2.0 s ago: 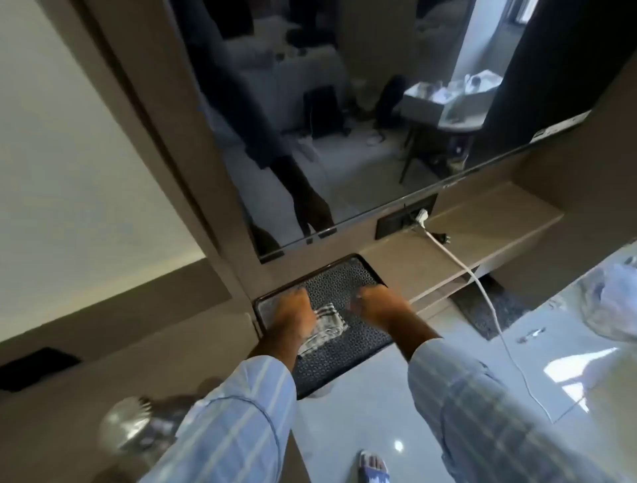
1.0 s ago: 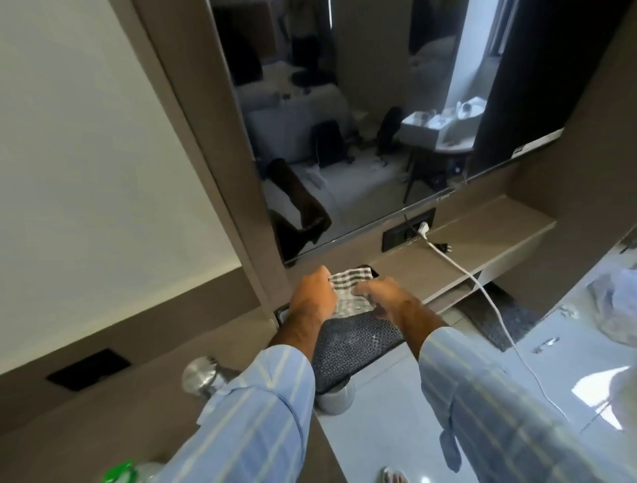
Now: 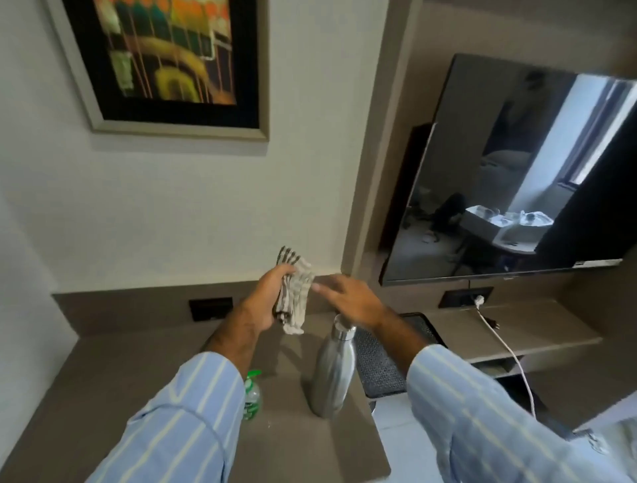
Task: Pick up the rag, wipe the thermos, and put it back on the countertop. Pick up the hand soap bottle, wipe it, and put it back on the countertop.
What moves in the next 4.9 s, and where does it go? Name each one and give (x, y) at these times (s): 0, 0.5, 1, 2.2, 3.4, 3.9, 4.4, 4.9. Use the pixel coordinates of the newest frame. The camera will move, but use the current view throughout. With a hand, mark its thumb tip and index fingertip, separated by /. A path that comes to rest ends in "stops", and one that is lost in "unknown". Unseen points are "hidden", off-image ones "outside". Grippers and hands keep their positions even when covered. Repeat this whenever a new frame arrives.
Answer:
checked cloth rag: (293, 291) (333, 321) (343, 334) (321, 335) (253, 362) (223, 353) (219, 325) (200, 296)
hand soap bottle with green pump: (250, 398) (250, 398) (250, 398) (250, 398) (255, 391) (234, 389) (234, 370) (226, 321)
left hand: (296, 274)/(308, 284) (331, 325)/(340, 324) (344, 338)/(344, 331) (317, 332)/(331, 337) (252, 362)/(253, 353) (217, 367)/(223, 344) (233, 317)/(238, 312) (213, 288)/(218, 289)
right hand: (312, 284)/(321, 285) (341, 309)/(330, 285) (357, 308)/(343, 286) (335, 314)/(321, 290) (241, 415)/(242, 400) (226, 393)/(228, 373) (224, 374)/(219, 364) (213, 359)/(212, 337)

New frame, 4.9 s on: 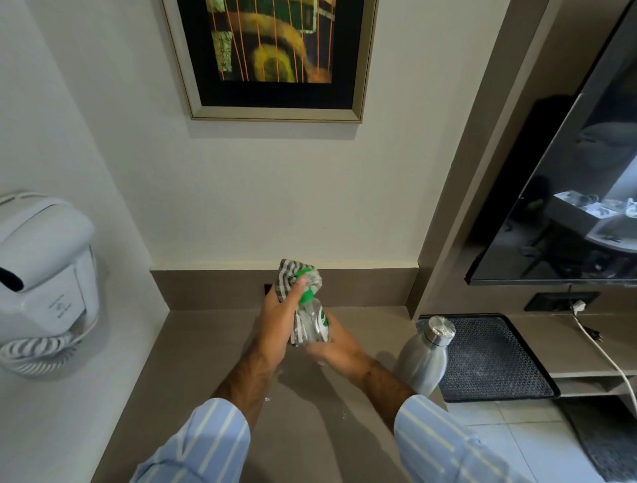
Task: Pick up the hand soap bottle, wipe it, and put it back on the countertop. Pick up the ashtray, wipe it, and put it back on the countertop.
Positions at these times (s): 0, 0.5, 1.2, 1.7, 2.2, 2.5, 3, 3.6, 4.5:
checked cloth rag: (293, 289) (292, 286) (296, 275) (297, 285) (304, 356) (305, 367) (347, 426) (308, 423) (307, 411)
hand soap bottle with green pump: (313, 314) (314, 307) (321, 295) (316, 308) (353, 321) (355, 325) (348, 341) (340, 375) (327, 380)
left hand: (305, 281)/(305, 281) (314, 280)/(312, 286) (335, 289)/(326, 279) (329, 280)/(323, 283) (307, 350)/(304, 364) (310, 370)/(309, 358) (337, 436)/(358, 429) (308, 406)/(315, 396) (298, 407)/(308, 398)
right hand: (305, 352)/(300, 329) (304, 331)/(308, 310) (311, 325)/(321, 290) (313, 344)/(299, 300) (345, 336)/(346, 319) (345, 334)/(351, 320) (340, 354)/(346, 336) (339, 394)/(337, 366) (350, 401)/(346, 397)

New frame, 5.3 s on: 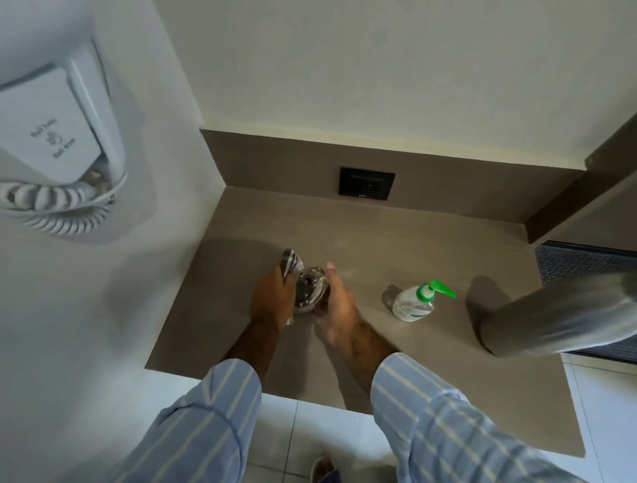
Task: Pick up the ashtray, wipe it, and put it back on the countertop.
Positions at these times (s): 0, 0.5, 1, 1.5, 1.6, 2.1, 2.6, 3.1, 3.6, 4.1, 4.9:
checked cloth rag: (291, 269) (287, 243) (281, 244) (297, 259) (287, 243) (263, 255) (294, 261) (316, 248) (257, 270) (327, 311) (279, 309)
round steel ashtray: (311, 289) (300, 280) (305, 267) (327, 247) (311, 261) (296, 240) (327, 256) (340, 250) (365, 217) (353, 226) (331, 266)
left hand: (293, 271)/(288, 277) (292, 244)/(299, 249) (285, 254)/(294, 255) (297, 265)/(304, 255) (291, 249)/(300, 246) (272, 255)/(283, 258) (294, 271)/(300, 269) (305, 247)/(321, 246) (280, 274)/(267, 269) (329, 346)/(337, 323) (281, 341)/(290, 321)
right hand: (325, 267)/(304, 278) (306, 251)/(283, 255) (310, 241)/(279, 248) (338, 223)/(291, 233) (325, 233)/(282, 240) (324, 208)/(299, 223) (333, 223)/(300, 238) (352, 210)/(315, 226) (384, 182)/(353, 198) (362, 199)/(338, 208) (339, 258)/(333, 263)

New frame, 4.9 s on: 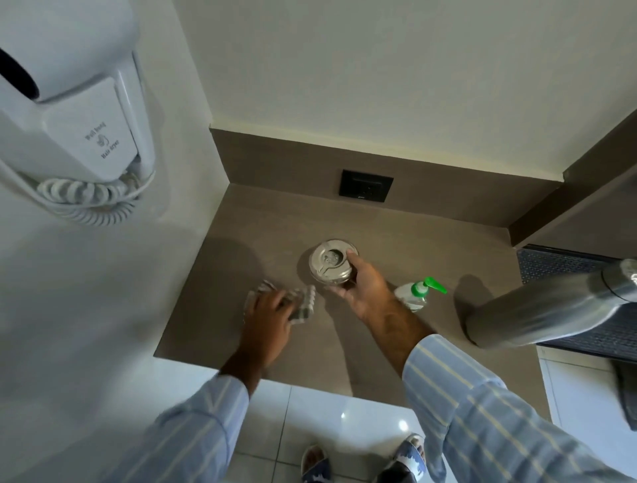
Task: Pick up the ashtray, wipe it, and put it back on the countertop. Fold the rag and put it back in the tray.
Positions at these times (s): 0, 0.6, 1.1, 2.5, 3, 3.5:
checked cloth rag: (283, 302) (284, 307) (282, 295) outside outside (586, 311)
round steel ashtray: (332, 262) (310, 278) (308, 288) stops
left hand: (284, 331)/(292, 313) (275, 288)/(284, 291) (273, 277)/(278, 285) outside (618, 282)/(595, 275) (570, 298)/(548, 284)
right hand: (342, 255)/(336, 260) (316, 280)/(316, 280) (321, 259)/(322, 279) outside outside (621, 306)/(619, 314)

